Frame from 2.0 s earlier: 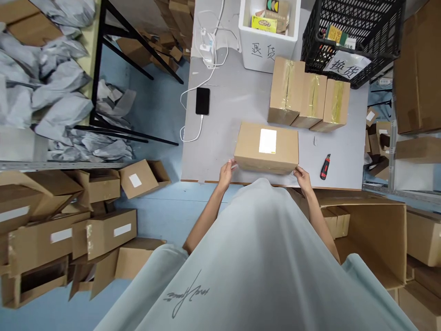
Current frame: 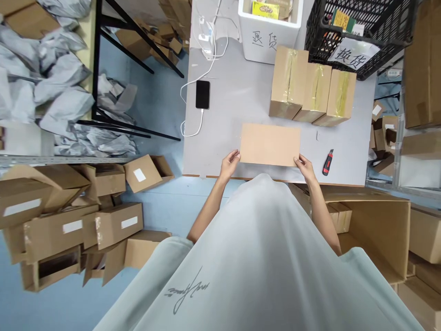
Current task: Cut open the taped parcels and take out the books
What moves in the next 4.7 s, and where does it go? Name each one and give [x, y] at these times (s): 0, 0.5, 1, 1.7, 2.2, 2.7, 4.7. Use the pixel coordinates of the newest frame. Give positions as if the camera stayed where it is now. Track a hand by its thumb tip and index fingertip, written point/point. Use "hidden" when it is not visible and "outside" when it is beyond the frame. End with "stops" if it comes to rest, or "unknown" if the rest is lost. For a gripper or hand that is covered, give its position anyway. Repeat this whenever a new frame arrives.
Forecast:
cardboard parcel with white label: [270, 145] [277, 144] [288, 144] [274, 150] [291, 153] [290, 152] [273, 150]
left hand: [242, 153]/[240, 150] [244, 148]/[247, 154] [258, 149]/[260, 151] [248, 157]/[253, 156] [260, 154]/[259, 151] [257, 152]/[257, 150] [286, 103]/[276, 96]
right hand: [293, 157]/[292, 154] [305, 158]/[305, 156] [289, 154]/[289, 151] [293, 164]/[296, 159] [324, 166]/[326, 163] [315, 165]/[315, 160] [335, 114]/[339, 121]

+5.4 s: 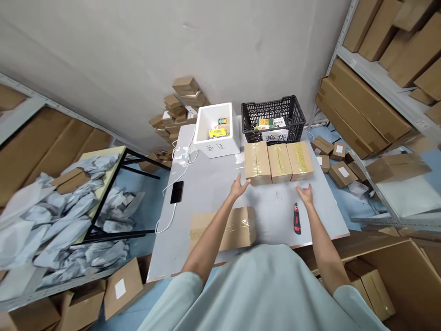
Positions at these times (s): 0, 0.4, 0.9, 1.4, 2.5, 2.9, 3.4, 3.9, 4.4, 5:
cardboard parcel with white label: [226, 230] [226, 230] [221, 229] [221, 230] [223, 228] [222, 228] [221, 228] [219, 227] [220, 226] [215, 227]
red and black utility knife: [297, 219] [295, 214] [267, 209] [190, 240] [187, 242] [184, 242] [181, 242] [217, 230] [271, 214] [240, 223]
left hand: [252, 179]/[242, 171] [213, 201]/[202, 193] [202, 237]/[196, 214] [194, 249]/[204, 225] [195, 250]/[204, 224] [194, 250]/[204, 225] [194, 250]/[204, 224] [191, 248]/[201, 223] [195, 244]/[200, 223] [185, 242]/[186, 230]
right hand: [294, 183]/[308, 182] [292, 216]/[297, 214] [272, 211]/[274, 207] [200, 239]/[211, 235] [198, 241]/[209, 235] [196, 240]/[207, 236] [195, 235]/[205, 235] [219, 229]/[230, 225] [279, 213]/[282, 213] [238, 223]/[246, 219]

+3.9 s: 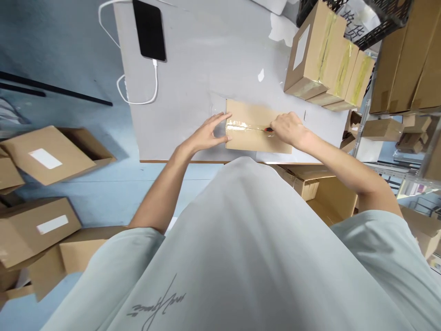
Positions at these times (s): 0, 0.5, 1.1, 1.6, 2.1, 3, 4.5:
cardboard parcel with white label: [258, 127] [253, 127] [241, 125] [277, 133] [281, 135] [284, 134] [286, 137]
red and black utility knife: [269, 130] [308, 134] [290, 132] [318, 126] [314, 137] [270, 145] [277, 170]
left hand: [234, 138]/[233, 114] [236, 135]/[225, 112] [201, 129]/[194, 113] [255, 141]/[253, 131] [262, 124]/[262, 114] [265, 123]/[263, 114] [265, 127]/[264, 121]
right hand: [262, 129]/[267, 130] [313, 136]/[310, 137] [285, 131]/[283, 130] [307, 129]/[311, 128] [300, 143]/[309, 132] [268, 160]/[274, 141] [286, 183]/[283, 168]

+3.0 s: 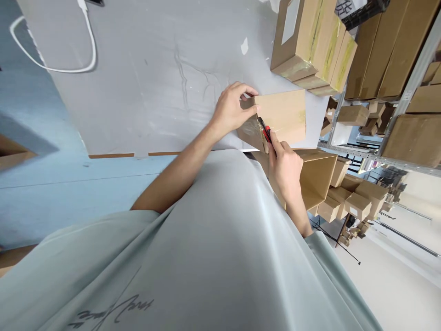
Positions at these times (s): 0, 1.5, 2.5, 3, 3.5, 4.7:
cardboard parcel with white label: [276, 120] [280, 122] [281, 116] [284, 114] [281, 116] [248, 119]
red and black utility knife: [266, 132] [273, 158] [307, 132] [302, 130] [305, 129] [274, 124]
left hand: [259, 108]/[257, 97] [260, 113]/[258, 105] [300, 121]/[301, 116] [301, 120]/[299, 117] [298, 120]/[297, 118] [250, 116]/[240, 108]
right hand: [265, 149]/[270, 127] [283, 170]/[278, 155] [309, 137]/[306, 126] [303, 139]/[301, 124] [305, 139]/[300, 124] [274, 121]/[273, 127]

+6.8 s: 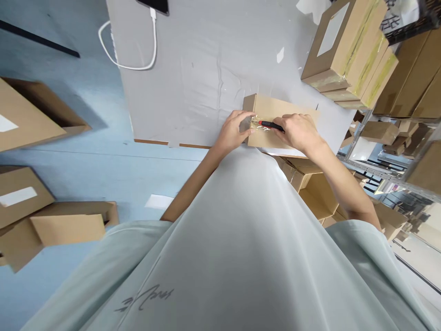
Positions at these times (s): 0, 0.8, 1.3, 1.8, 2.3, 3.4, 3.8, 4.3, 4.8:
cardboard parcel with white label: [279, 123] [282, 123] [284, 124] [267, 114] [297, 126] [303, 129] stops
red and black utility knife: [270, 125] [311, 131] [330, 134] [308, 129] [333, 130] [292, 145] [290, 145] [282, 154] [327, 156]
left hand: [254, 129]/[256, 115] [261, 128]/[250, 113] [269, 128]/[252, 114] [222, 121]/[214, 108] [266, 120]/[259, 107] [286, 113]/[289, 103] [287, 114]/[288, 102] [290, 113]/[289, 102] [290, 109]/[287, 96]
right hand: [273, 128]/[275, 127] [314, 132]/[312, 132] [331, 134]/[328, 134] [306, 130]/[300, 135] [329, 136]/[327, 142] [293, 155]/[295, 140] [291, 155]/[294, 141] [288, 170]/[285, 155] [328, 163]/[334, 153]

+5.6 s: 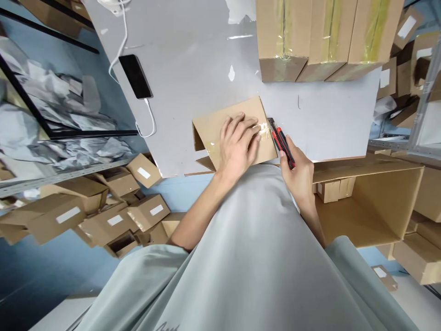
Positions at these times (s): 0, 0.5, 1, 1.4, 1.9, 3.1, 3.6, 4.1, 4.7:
cardboard parcel with white label: [233, 136] [231, 135] [231, 136] [233, 140] [239, 143] [246, 133] [260, 124] [223, 133] [212, 140]
red and black utility knife: [281, 143] [279, 138] [256, 146] [245, 166] [268, 181] [197, 190] stops
left hand: [260, 138]/[264, 129] [262, 137]/[263, 128] [262, 141]/[264, 130] [260, 144]/[268, 135] [260, 146]/[270, 137] [199, 141]/[214, 145] [212, 124]/[225, 133] [182, 134]/[173, 129] [178, 166]/[176, 167]
right hand: [283, 152]/[283, 135] [282, 153]/[282, 133] [276, 163]/[277, 138] [277, 177]/[279, 150] [298, 171]/[314, 158] [266, 129]/[277, 113] [304, 117]/[305, 118] [262, 121]/[265, 124] [244, 136]/[237, 121]

